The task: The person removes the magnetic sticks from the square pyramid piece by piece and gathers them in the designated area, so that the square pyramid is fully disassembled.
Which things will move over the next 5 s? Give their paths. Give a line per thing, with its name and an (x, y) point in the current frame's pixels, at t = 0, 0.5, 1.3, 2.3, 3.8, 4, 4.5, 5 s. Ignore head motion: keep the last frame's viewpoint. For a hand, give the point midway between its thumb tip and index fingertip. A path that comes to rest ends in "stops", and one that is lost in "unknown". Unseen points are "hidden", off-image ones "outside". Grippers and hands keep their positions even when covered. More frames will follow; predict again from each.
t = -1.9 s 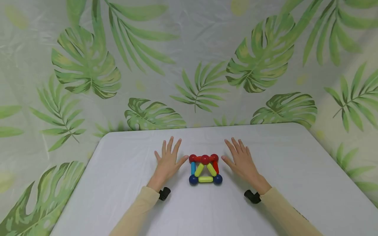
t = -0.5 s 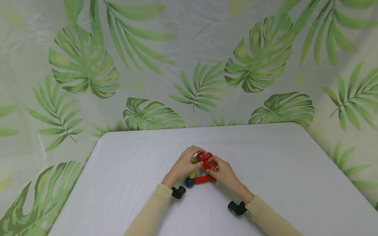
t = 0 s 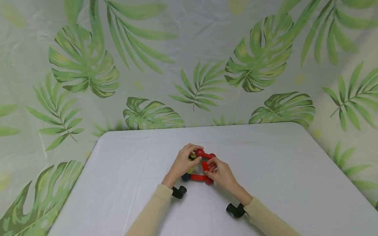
red magnetic ball: (200, 153) (202, 155) (202, 157) (201, 157) (199, 143) stops
red magnetic ball: (209, 180) (205, 182) (188, 180) stops
red magnetic ball: (212, 157) (215, 163) (211, 179) (212, 183) stops
dark blue magnetic ball: (185, 176) (185, 174) hidden hidden (187, 160) stops
yellow magnetic stick: (193, 155) (192, 159) (192, 159) (192, 160) (192, 160) (192, 160) (193, 158) (171, 145)
red magnetic stick: (206, 167) (204, 171) (192, 172) stops
red magnetic stick: (206, 155) (210, 160) (206, 168) (207, 174) stops
red magnetic stick: (198, 178) (195, 178) hidden (187, 171) stops
red magnetic stick: hidden (210, 173) (199, 179) (200, 183) stops
light blue magnetic stick: hidden hidden (208, 163) (211, 170) stops
left hand: (205, 154) (206, 155) (206, 155) (206, 156) (197, 140) (195, 150) (198, 157) (178, 145)
right hand: (208, 168) (212, 160) (209, 170) (210, 160) stops

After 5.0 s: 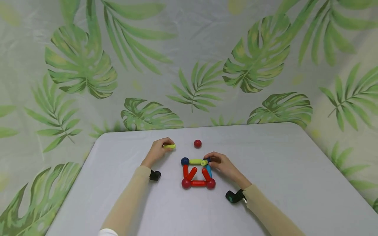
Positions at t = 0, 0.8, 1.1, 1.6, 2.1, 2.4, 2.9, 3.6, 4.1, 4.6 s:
yellow magnetic stick: (204, 163) (204, 163) (204, 163) (204, 163) (204, 163) (204, 163) (204, 162) (172, 152) (168, 151) (167, 150)
red magnetic stick: (192, 174) (192, 174) (193, 172) (175, 163) (167, 150) stops
left hand: (176, 146) (182, 150) (197, 171) (178, 163) (168, 150) (168, 148) (201, 158) (173, 152) (167, 149) (205, 169)

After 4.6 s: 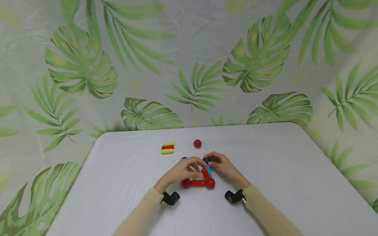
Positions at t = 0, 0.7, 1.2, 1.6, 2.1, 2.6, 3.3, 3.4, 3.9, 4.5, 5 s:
dark blue magnetic ball: (184, 158) (184, 158) (184, 158) (184, 161) (183, 157) (188, 142) stops
yellow magnetic stick: (196, 161) (196, 161) (196, 161) (196, 161) (196, 161) (196, 161) (197, 161) (196, 161) (187, 158) (168, 158) (167, 158)
red magnetic stick: (206, 174) (171, 157) (167, 154) stops
left hand: (204, 169) (173, 157) (166, 152) (186, 161) (190, 158) (192, 141) (197, 157) (198, 160) (189, 158) (174, 156) (191, 171)

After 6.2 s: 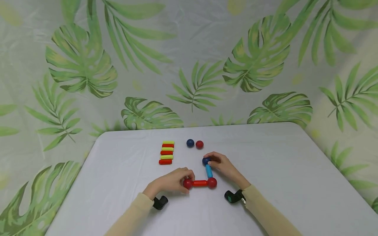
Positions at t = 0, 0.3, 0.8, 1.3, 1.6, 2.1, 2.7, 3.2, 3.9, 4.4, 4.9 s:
red magnetic ball: (188, 184) (187, 181) (192, 149) stops
red magnetic ball: (212, 183) (212, 183) (212, 183) (212, 183) (212, 183) (212, 183) (209, 184) (195, 177) (183, 147) stops
dark blue magnetic ball: (206, 161) (206, 161) (206, 161) (206, 161) (206, 161) (205, 162) (207, 162) (215, 168) stops
red magnetic stick: (200, 184) (200, 184) (200, 184) (200, 184) (200, 185) (184, 171) (165, 165) stops
left hand: (193, 184) (194, 182) (195, 148) (197, 157) (205, 184) (188, 171) (169, 164) (202, 177) (188, 146) (187, 144) (209, 172)
right hand: (208, 159) (208, 159) (208, 159) (208, 159) (208, 159) (208, 159) (209, 160) (215, 164) (215, 169) stops

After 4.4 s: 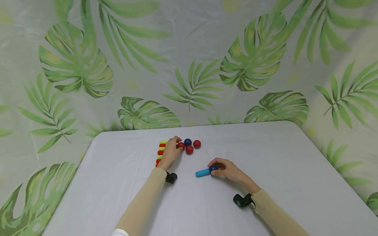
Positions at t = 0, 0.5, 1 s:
light blue magnetic stick: (203, 173) (204, 172) (188, 168)
left hand: (184, 143) (206, 171) (192, 167)

